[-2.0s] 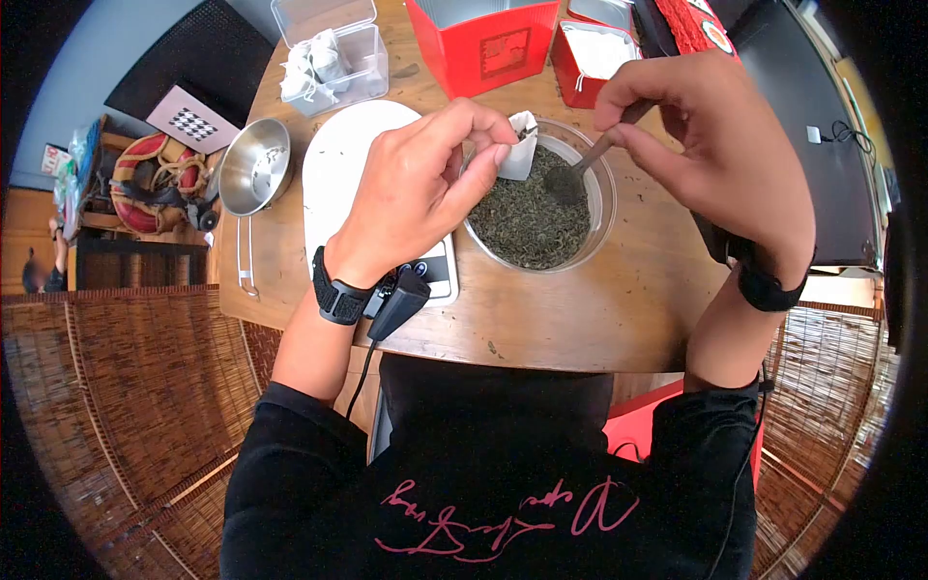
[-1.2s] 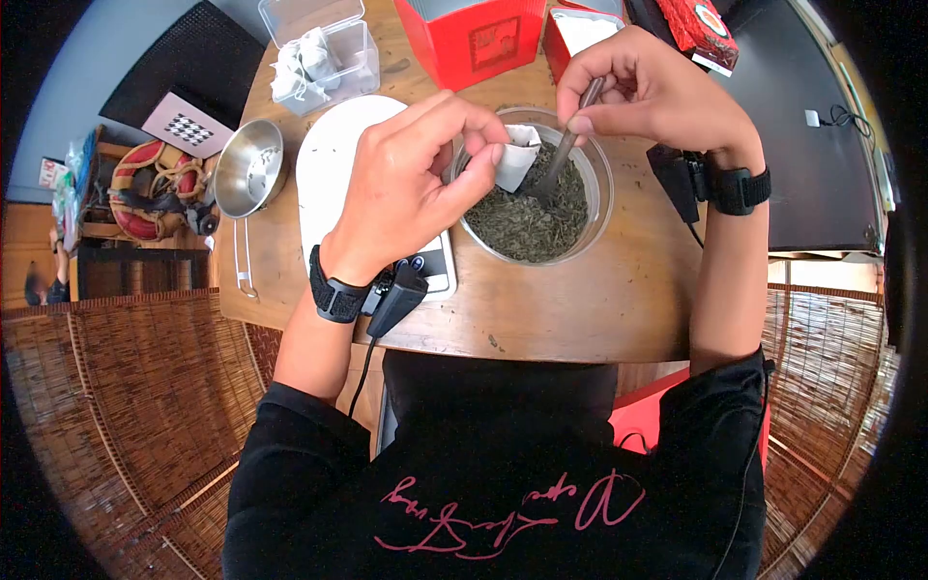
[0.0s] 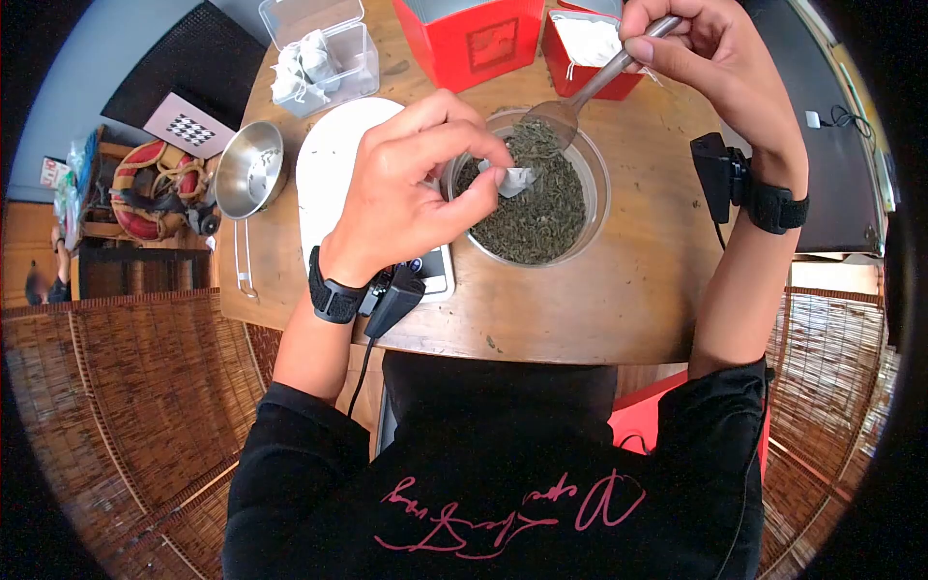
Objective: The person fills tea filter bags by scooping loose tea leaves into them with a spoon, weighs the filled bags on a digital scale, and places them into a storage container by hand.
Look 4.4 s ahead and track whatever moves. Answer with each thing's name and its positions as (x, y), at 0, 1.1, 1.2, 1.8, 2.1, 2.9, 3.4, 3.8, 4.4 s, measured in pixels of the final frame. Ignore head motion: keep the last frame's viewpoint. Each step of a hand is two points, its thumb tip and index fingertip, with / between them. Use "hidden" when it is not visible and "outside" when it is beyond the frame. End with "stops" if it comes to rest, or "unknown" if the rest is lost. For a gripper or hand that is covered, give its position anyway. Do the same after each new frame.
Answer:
metal spoon: (594, 84) (598, 95) (616, 100) (628, 134) (629, 116) (606, 141) (621, 92) (615, 120) (575, 154)
right hand: (635, 53)/(628, 41) (633, 96)/(620, 81) (632, 98)/(620, 80) (676, 106)/(666, 83) (685, 99)/(680, 73) (657, 130)/(656, 111) (672, 92)/(673, 80) (636, 117)/(630, 108) (598, 128)/(582, 128)

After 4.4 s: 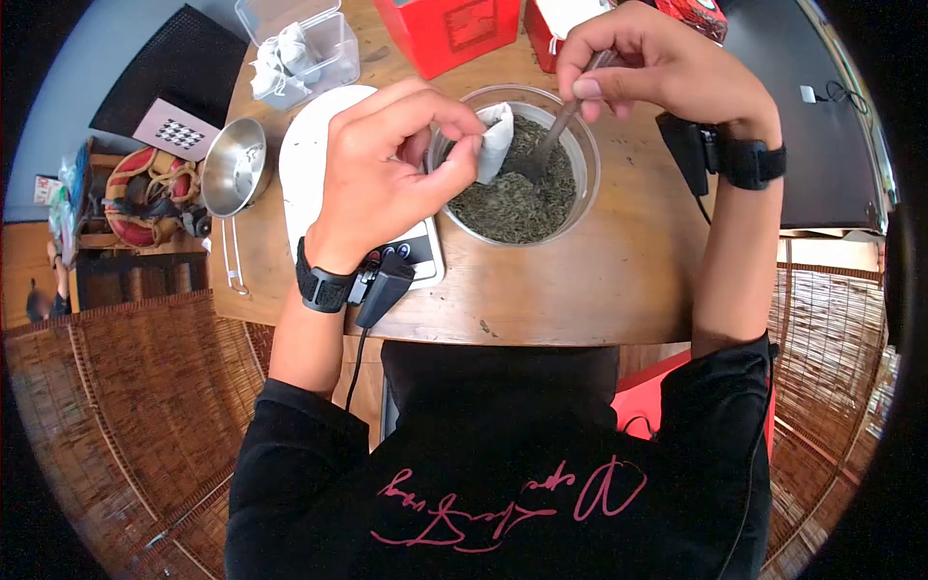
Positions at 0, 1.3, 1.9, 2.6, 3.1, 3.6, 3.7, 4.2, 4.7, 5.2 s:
metal spoon: (558, 126) (586, 52) (581, 61) (572, 147) (544, 127) (532, 138) (534, 134) (534, 136) (548, 126) (546, 131)
white tea filter bag: (492, 142) (495, 155) (494, 155) (484, 125) (492, 130) (490, 143) (490, 139) (486, 136) (493, 122) (490, 118)
left hand: (464, 142)/(469, 129) (463, 147)/(475, 131) (463, 144)/(473, 126) (463, 124)/(466, 107) (460, 128)/(473, 111) (472, 134)/(469, 115) (471, 130)/(469, 112) (457, 124)/(460, 84) (462, 117)/(458, 103) (465, 117)/(461, 104)
right hand: (581, 97)/(565, 99) (638, 36)/(624, 27) (642, 42)/(621, 31) (580, 114)/(616, 104) (532, 105)/(530, 87) (516, 116)/(521, 105) (518, 114)/(523, 102) (528, 114)/(532, 102) (545, 101)/(552, 90) (548, 108)/(543, 85)

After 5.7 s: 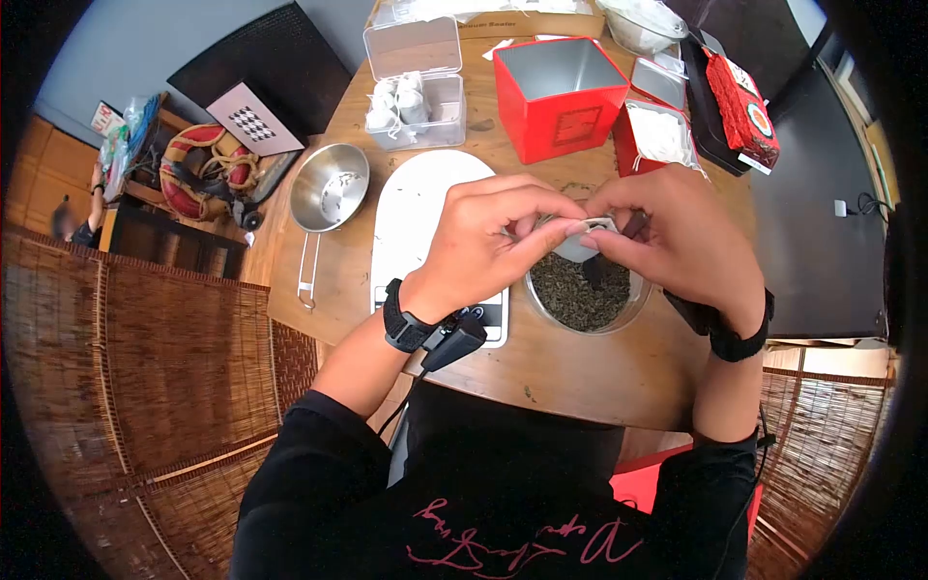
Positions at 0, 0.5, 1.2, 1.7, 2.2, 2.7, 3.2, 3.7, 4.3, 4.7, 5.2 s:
metal spoon: (605, 255) (611, 257) (609, 263) (607, 261) (623, 249) (632, 252) (644, 257) (680, 270) (639, 277) stops
white tea filter bag: (583, 241) (582, 257) (584, 236) (574, 250) (589, 239) (582, 237) (580, 216) (434, 102) (409, 103) (410, 96) (426, 102)
left hand: (564, 228)/(572, 215) (566, 220)/(565, 210) (555, 196)/(547, 191) (552, 195)/(543, 188) (573, 243)/(570, 201) (571, 249)/(565, 217) (572, 216)/(562, 186) (438, 96)/(426, 69) (407, 94)/(399, 86) (409, 114)/(392, 107) (446, 194)/(434, 173)
right hand: (597, 247)/(598, 222) (588, 252)/(609, 238) (572, 249)/(586, 227) (573, 238)/(573, 231) (603, 230)/(609, 211) (611, 225)/(614, 198) (643, 230)/(652, 198) (720, 219)/(720, 173) (819, 216)/(810, 165) (767, 168)/(757, 144) (669, 165)/(676, 163)

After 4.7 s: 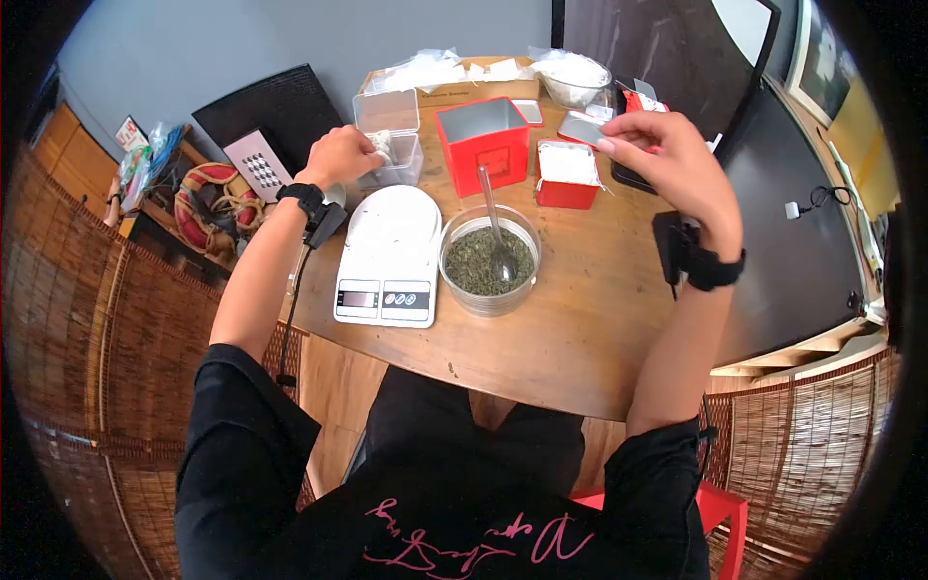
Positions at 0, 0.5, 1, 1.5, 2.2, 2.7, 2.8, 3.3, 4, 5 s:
white tea filter bag: hidden (559, 159) (557, 160) (557, 152) (475, 211) (470, 204) (469, 202) (466, 208) (458, 224) (443, 212)
left hand: (377, 160)/(367, 155) (386, 204)/(380, 191) (379, 249)/(377, 233) (397, 246)/(398, 233) (463, 215)/(461, 220) (450, 220)/(444, 218) (447, 220)/(445, 215) (435, 223)/(434, 213) (428, 223)/(425, 222) (428, 224)/(429, 220)
right hand: (604, 147)/(607, 137) (565, 181)/(576, 181) (556, 181)/(570, 185) (573, 148)/(573, 143) (490, 205)/(493, 197) (497, 215)/(491, 183) (501, 221)/(485, 177) (489, 218)/(474, 184) (483, 225)/(463, 200) (463, 233)/(439, 182)

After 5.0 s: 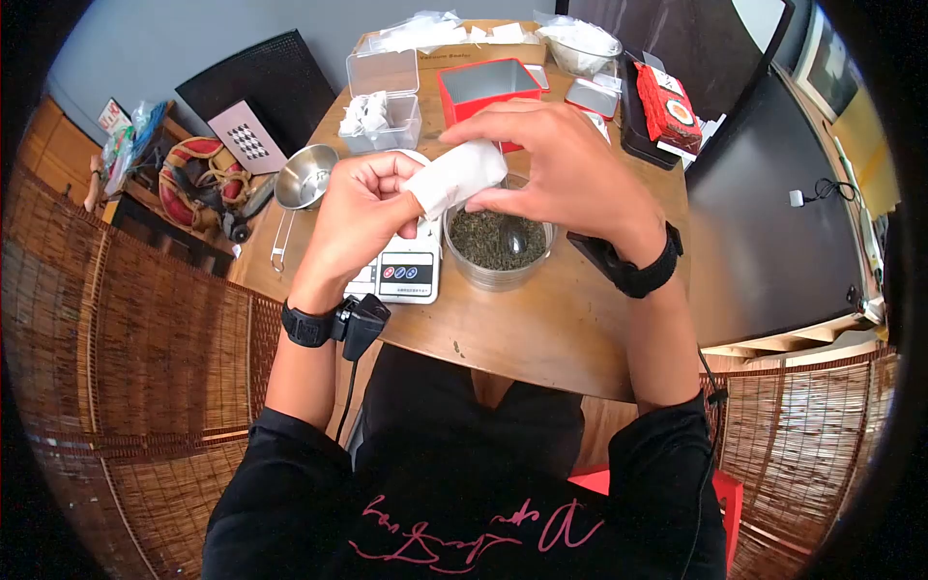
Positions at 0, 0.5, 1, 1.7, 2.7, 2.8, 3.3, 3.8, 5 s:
metal spoon: (512, 225) (512, 225) (512, 225) (508, 165) (475, 183) (489, 177) (507, 175) (512, 166) (499, 173)
white tea filter bag: (455, 177) (447, 166) (441, 182) (451, 183) (480, 173) (484, 176) (484, 179) (485, 184) (488, 176)
left hand: (437, 190)/(438, 186) (457, 205)/(439, 132) (456, 198)/(447, 164) (465, 196)/(458, 173) (488, 186)/(491, 164) (489, 187)/(491, 165) (487, 196)/(487, 171) (487, 204)/(488, 175) (485, 189)/(484, 168)
right hand: (478, 201)/(453, 143) (472, 186)/(467, 148) (518, 184)/(524, 138) (522, 159)/(529, 160) (505, 182)/(496, 181) (525, 169)/(517, 171) (538, 172)/(530, 172) (547, 159)/(538, 162) (523, 162)/(522, 173)

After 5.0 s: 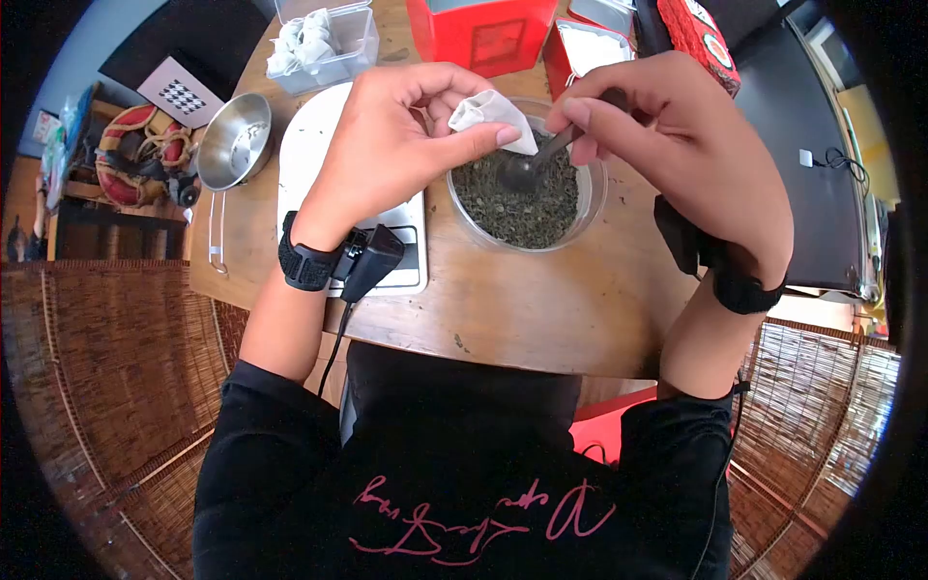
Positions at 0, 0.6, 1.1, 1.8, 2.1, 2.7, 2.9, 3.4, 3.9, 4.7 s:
metal spoon: (552, 146) (554, 166) (589, 163) (595, 130) (583, 136) (555, 172) (549, 180) (551, 179) (558, 168) (599, 149)
white tea filter bag: (493, 119) (494, 125) (496, 124) (499, 131) (504, 137) (506, 140) (507, 141) (508, 139) (509, 147) (516, 164)
left hand: (489, 138)/(484, 105) (493, 148)/(487, 106) (493, 148)/(492, 104) (492, 150)/(492, 108) (496, 155)/(495, 112) (500, 154)/(496, 116) (500, 156)/(493, 119) (499, 153)/(493, 121) (503, 165)/(495, 125) (475, 175)/(505, 139)
right hand: (570, 114)/(558, 126) (571, 125)/(558, 132) (606, 134)/(596, 145) (630, 102)/(621, 103) (601, 115)/(593, 122) (575, 152)/(562, 160) (570, 159)/(559, 165) (568, 158)/(558, 167) (588, 132)/(579, 143) (645, 96)/(632, 109)

